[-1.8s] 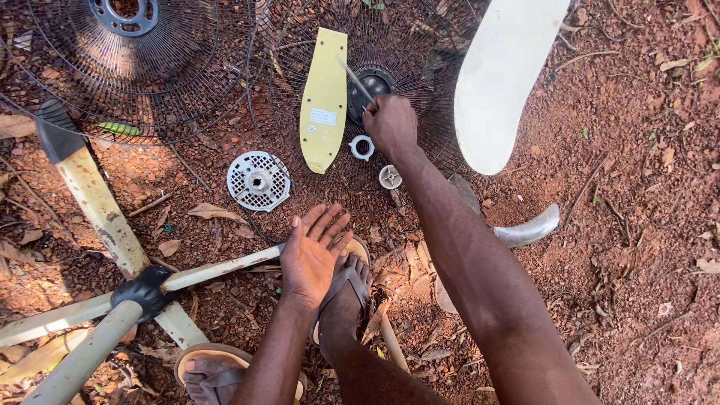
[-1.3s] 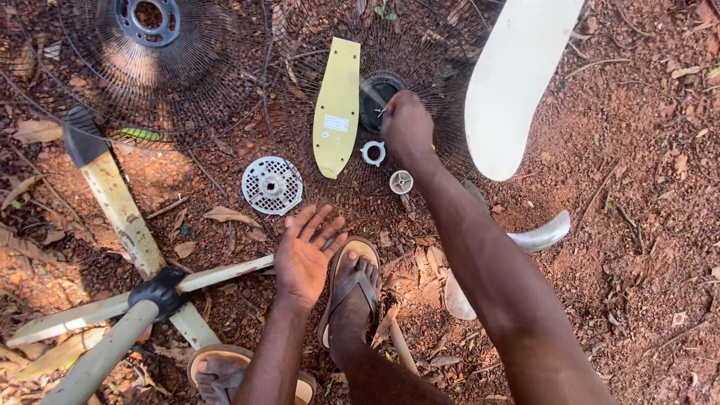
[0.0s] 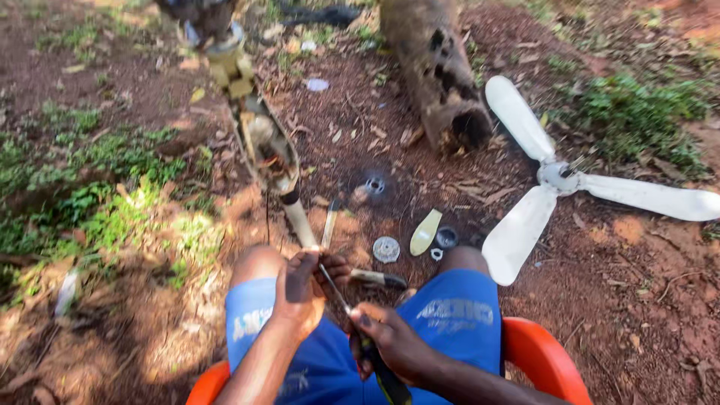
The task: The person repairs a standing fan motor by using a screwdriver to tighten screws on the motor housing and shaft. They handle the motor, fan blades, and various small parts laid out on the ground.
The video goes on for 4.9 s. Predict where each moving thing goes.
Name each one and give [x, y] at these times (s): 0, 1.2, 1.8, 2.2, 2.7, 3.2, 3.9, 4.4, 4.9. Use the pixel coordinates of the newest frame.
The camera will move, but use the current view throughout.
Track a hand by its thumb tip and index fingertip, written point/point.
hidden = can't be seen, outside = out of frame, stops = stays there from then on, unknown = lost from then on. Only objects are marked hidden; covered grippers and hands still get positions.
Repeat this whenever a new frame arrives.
black and yellow screwdriver: [359, 326] [361, 344] [319, 352] [278, 261] [269, 258] [265, 242] [267, 217] [276, 201] [276, 199]
left hand: [314, 249]/[327, 254] [318, 271]/[333, 279] [280, 269]/[289, 268] [224, 181]/[240, 174] [221, 169]/[237, 168] [224, 152]/[241, 156] [230, 147]/[243, 141] stops
right hand: [355, 313]/[351, 336] [358, 325]/[354, 346] [338, 386]/[329, 358] [295, 326]/[293, 290] [273, 312]/[277, 275] [268, 293]/[281, 257] [277, 270]/[290, 226] [294, 245]/[300, 206] [295, 242]/[299, 200]

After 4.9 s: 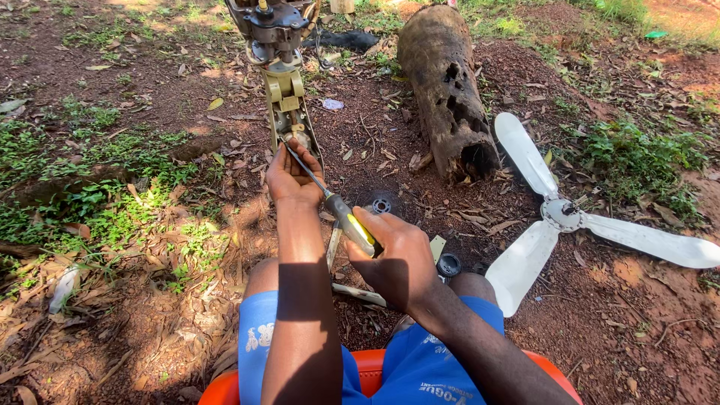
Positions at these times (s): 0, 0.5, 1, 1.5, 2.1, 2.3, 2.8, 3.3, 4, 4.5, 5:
black and yellow screwdriver: [335, 204] [331, 203] [335, 201] [333, 202] [331, 196] [327, 197] [321, 196] [310, 196] [311, 202] [310, 201] [316, 194]
left hand: [279, 147]/[288, 141] [275, 146]/[285, 140] [276, 146]/[285, 142] [276, 148]/[286, 142] [276, 145]/[286, 140] [276, 144]/[287, 139] [281, 147]/[297, 143] [283, 149]/[297, 147] [286, 150]/[301, 151] [286, 153]/[298, 153] [289, 152]/[306, 151]
right hand: [350, 246]/[356, 206] [347, 246]/[348, 206] [353, 243]/[352, 207] [351, 244]/[351, 206] [347, 234]/[349, 199] [345, 226]/[345, 209] [365, 210]/[332, 209] [326, 257]/[334, 206] [317, 256]/[334, 221] [325, 255]/[337, 252] [328, 251]/[343, 225]

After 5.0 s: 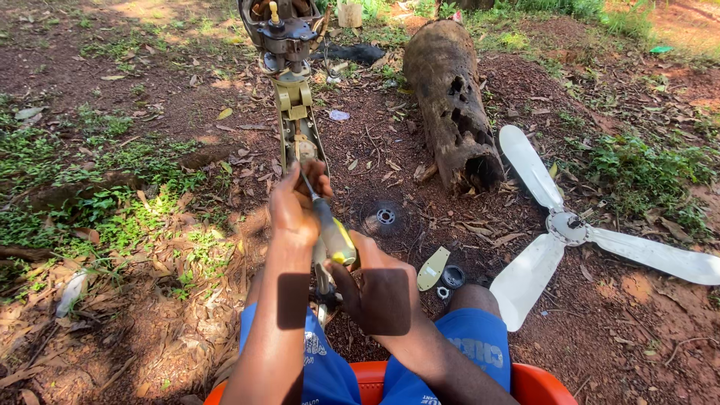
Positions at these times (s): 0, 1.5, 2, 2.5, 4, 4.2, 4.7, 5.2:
left hand: [296, 167]/[313, 166] [301, 186]/[314, 184] [305, 185]/[315, 188] [307, 186]/[321, 180] [311, 187]/[314, 191] [306, 187]/[321, 191] [309, 186]/[316, 196] [298, 183]/[300, 179]
right hand: [332, 264]/[348, 238] [343, 261]/[353, 249] [346, 269]/[358, 238] [359, 247]/[345, 277] [335, 270]/[351, 228] [341, 262]/[354, 241] [339, 265]/[348, 234] [339, 253]/[342, 210]

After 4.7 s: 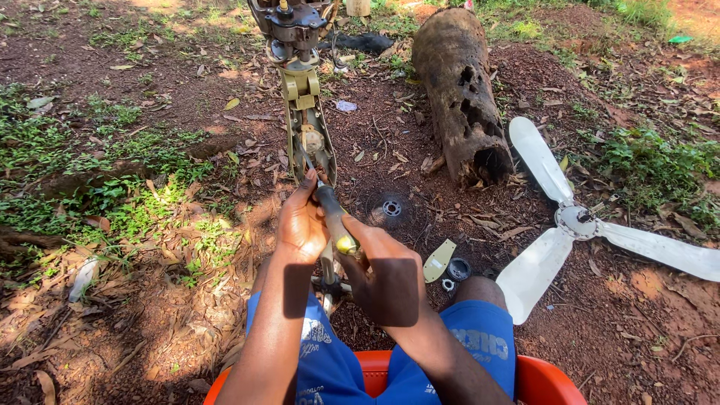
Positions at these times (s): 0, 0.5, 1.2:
black and yellow screwdriver: [326, 197] [329, 194] [343, 171]
left hand: [311, 177]/[319, 186] [301, 173]/[303, 170] [303, 141]/[293, 109]
right hand: [340, 256]/[350, 225] [340, 244]/[344, 200] [356, 200]/[352, 163]

